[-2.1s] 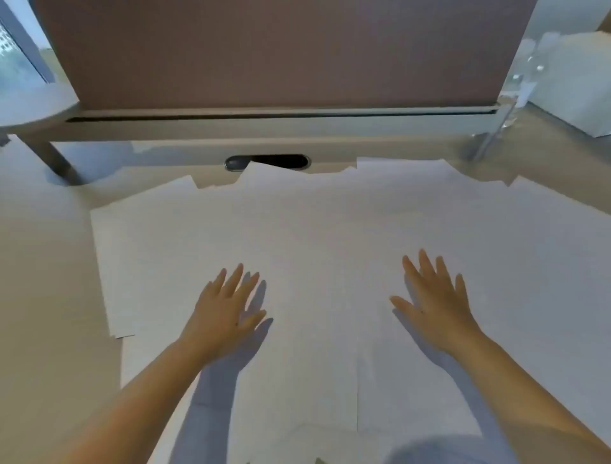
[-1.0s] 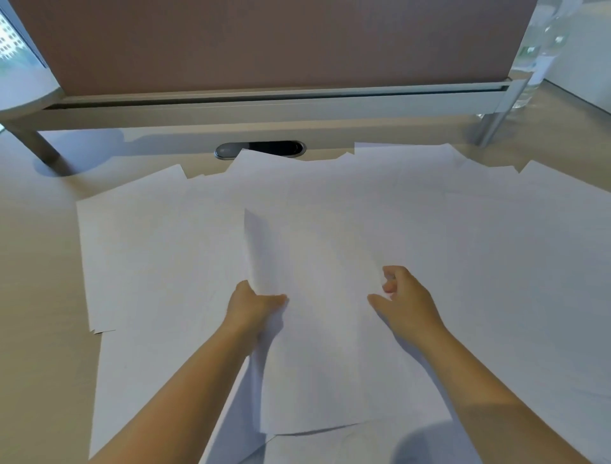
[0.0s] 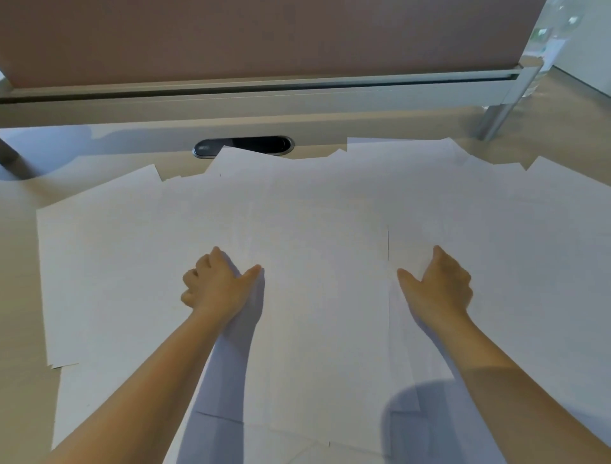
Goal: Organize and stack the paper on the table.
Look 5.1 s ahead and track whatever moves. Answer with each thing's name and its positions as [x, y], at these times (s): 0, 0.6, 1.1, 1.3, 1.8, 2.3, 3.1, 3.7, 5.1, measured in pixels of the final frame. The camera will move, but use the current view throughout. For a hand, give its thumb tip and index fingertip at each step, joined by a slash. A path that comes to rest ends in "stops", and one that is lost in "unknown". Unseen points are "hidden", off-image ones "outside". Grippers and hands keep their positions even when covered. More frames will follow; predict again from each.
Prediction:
stack of white paper sheets: [320, 311] [311, 318] [349, 333] [362, 340] [376, 349] [364, 336] [258, 352] [238, 354] outside
left hand: [256, 261]/[213, 248] [263, 305]/[248, 311] [281, 303]/[266, 312] [292, 300]/[258, 290] [329, 327]/[318, 327] [297, 310]/[299, 306] [214, 314]/[162, 294] [188, 339]/[180, 347] outside
right hand: [398, 267]/[434, 247] [359, 292]/[390, 268] [433, 314]/[451, 288] [447, 326]/[479, 298] [443, 331]/[441, 329] [432, 306]/[435, 293] [299, 305]/[328, 266] [301, 325]/[299, 313] [151, 190]/[155, 140]

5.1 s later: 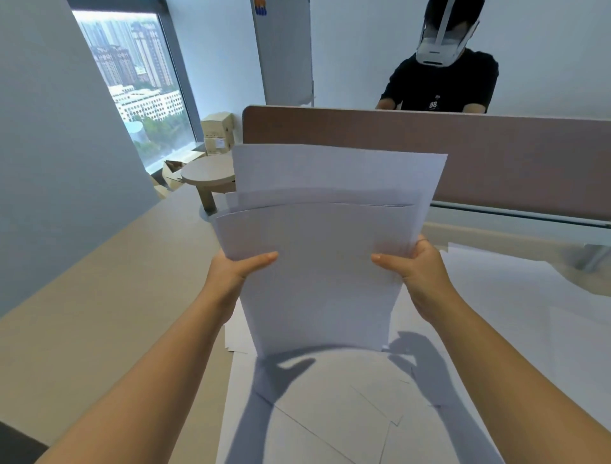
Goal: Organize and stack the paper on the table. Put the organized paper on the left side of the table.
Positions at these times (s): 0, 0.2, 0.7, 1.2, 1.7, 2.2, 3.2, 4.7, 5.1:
stack of white paper sheets: [327, 254] [324, 261] [329, 265] [336, 260] [305, 270] [195, 296] [177, 300] stops
left hand: [282, 257]/[268, 234] [284, 271]/[276, 243] [290, 266]/[283, 244] [297, 281]/[293, 260] [253, 300]/[256, 287] [147, 289]/[153, 272] [261, 310]/[261, 300] [294, 301]/[286, 307] [318, 301]/[313, 277]
right hand: [367, 257]/[378, 234] [362, 267]/[367, 244] [364, 257]/[371, 241] [371, 274]/[375, 257] [355, 286]/[349, 275] [244, 294]/[238, 288] [352, 313]/[356, 303] [399, 315]/[422, 312] [392, 308]/[406, 298]

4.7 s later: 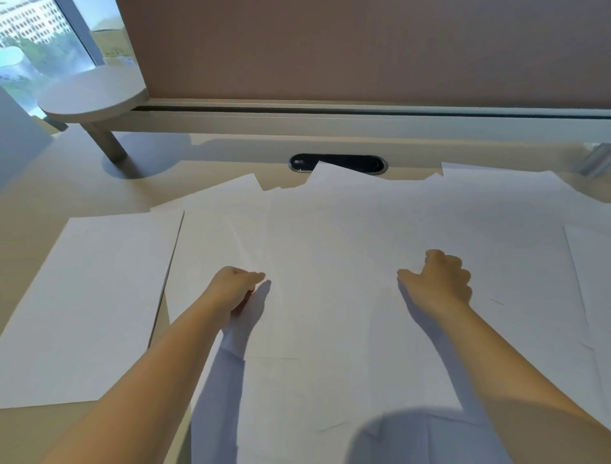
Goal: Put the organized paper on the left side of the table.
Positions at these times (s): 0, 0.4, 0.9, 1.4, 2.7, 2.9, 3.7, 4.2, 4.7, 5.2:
stack of white paper sheets: [325, 306] [336, 297] [332, 315] [329, 297] [529, 352] [537, 357] [545, 346] [528, 349] [460, 332] [503, 323]
left hand: [263, 275]/[254, 287] [295, 268]/[282, 236] [285, 293]/[276, 302] [266, 284]/[262, 294] [469, 303]/[416, 263] [498, 312]/[446, 265] [479, 296]/[433, 276] [420, 305]/[423, 311] [392, 302]/[392, 292] [424, 297]/[423, 287]
right hand: [402, 270]/[426, 259] [391, 262]/[404, 244] [389, 296]/[399, 287] [386, 299]/[396, 301] outside outside outside [606, 349]/[605, 343] [539, 320]/[529, 308] [566, 300]/[544, 294]

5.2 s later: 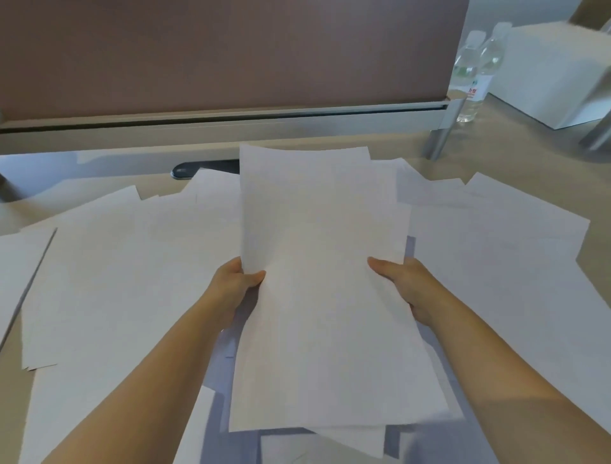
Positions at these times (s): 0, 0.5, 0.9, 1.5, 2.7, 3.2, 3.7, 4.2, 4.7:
stack of white paper sheets: [327, 287] [387, 321] [397, 318] [423, 332] [326, 309] [260, 328] [254, 330] [215, 342] [171, 301]
left hand: [263, 275]/[266, 266] [333, 272]/[311, 261] [363, 254]/[328, 244] [371, 295]/[365, 298] [271, 280]/[266, 273] [186, 307]/[143, 296] [171, 305]/[131, 305] [154, 337]/[149, 349] [100, 307]/[92, 300]
right hand: [364, 259]/[360, 258] [458, 290]/[479, 280] [466, 276]/[487, 264] [486, 305]/[498, 309] [381, 275]/[389, 272] [310, 284]/[349, 259] [311, 283]/[333, 268] [272, 291]/[274, 289] [218, 281]/[219, 266]

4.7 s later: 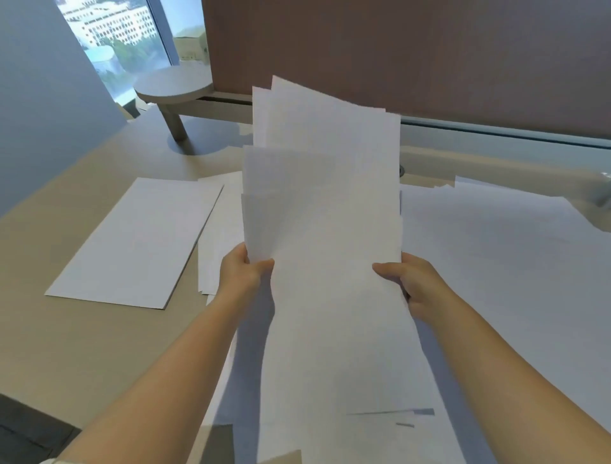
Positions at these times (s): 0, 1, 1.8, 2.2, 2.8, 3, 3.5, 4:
stack of white paper sheets: [327, 273] [320, 125] [330, 103] [331, 68] [341, 110] [333, 130] [338, 126] [339, 148]
left hand: [271, 260]/[271, 252] [271, 168]/[256, 142] [270, 133]/[258, 102] [266, 111]/[266, 102] [294, 199]/[284, 176] [273, 181]/[271, 163] [272, 140]/[266, 119] [293, 150]/[276, 123]
right hand: [369, 268]/[369, 254] [368, 174]/[378, 151] [384, 131]/[395, 105] [392, 86]/[397, 77] [366, 186]/[374, 173] [377, 177]/[384, 161] [381, 136]/[393, 116] [388, 155]/[395, 137]

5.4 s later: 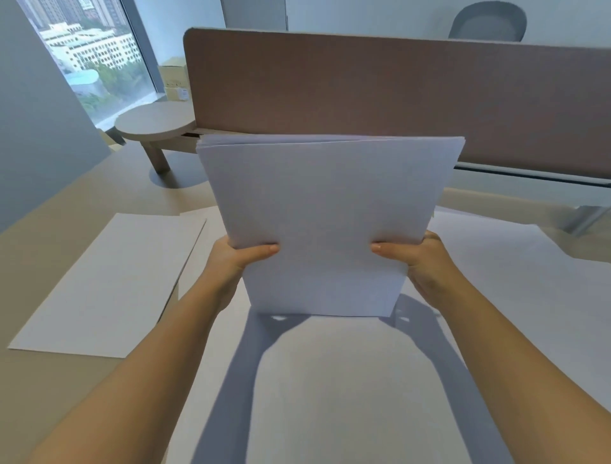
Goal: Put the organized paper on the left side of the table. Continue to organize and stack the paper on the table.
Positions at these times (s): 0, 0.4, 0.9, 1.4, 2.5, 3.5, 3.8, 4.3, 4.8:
stack of white paper sheets: [327, 228] [337, 230] [263, 234] [152, 282] [121, 277] stops
bunch of loose white paper sheets: hidden hidden hidden hidden hidden [404, 367] [420, 368] [374, 358] [360, 354]
left hand: [283, 255]/[274, 227] [296, 280]/[284, 260] [185, 260]/[187, 258] [70, 274]/[82, 266] [284, 319]/[265, 296] [344, 308]/[323, 293] [332, 338]/[327, 334] [306, 322]/[273, 296] [300, 316]/[270, 311]
right hand: [365, 246]/[372, 228] [366, 274]/[371, 257] [319, 249]/[313, 244] [191, 275]/[181, 264] [413, 323]/[431, 304] [448, 357]/[491, 344] [505, 348]/[513, 329] [424, 332]/[463, 313] [404, 344]/[416, 330]

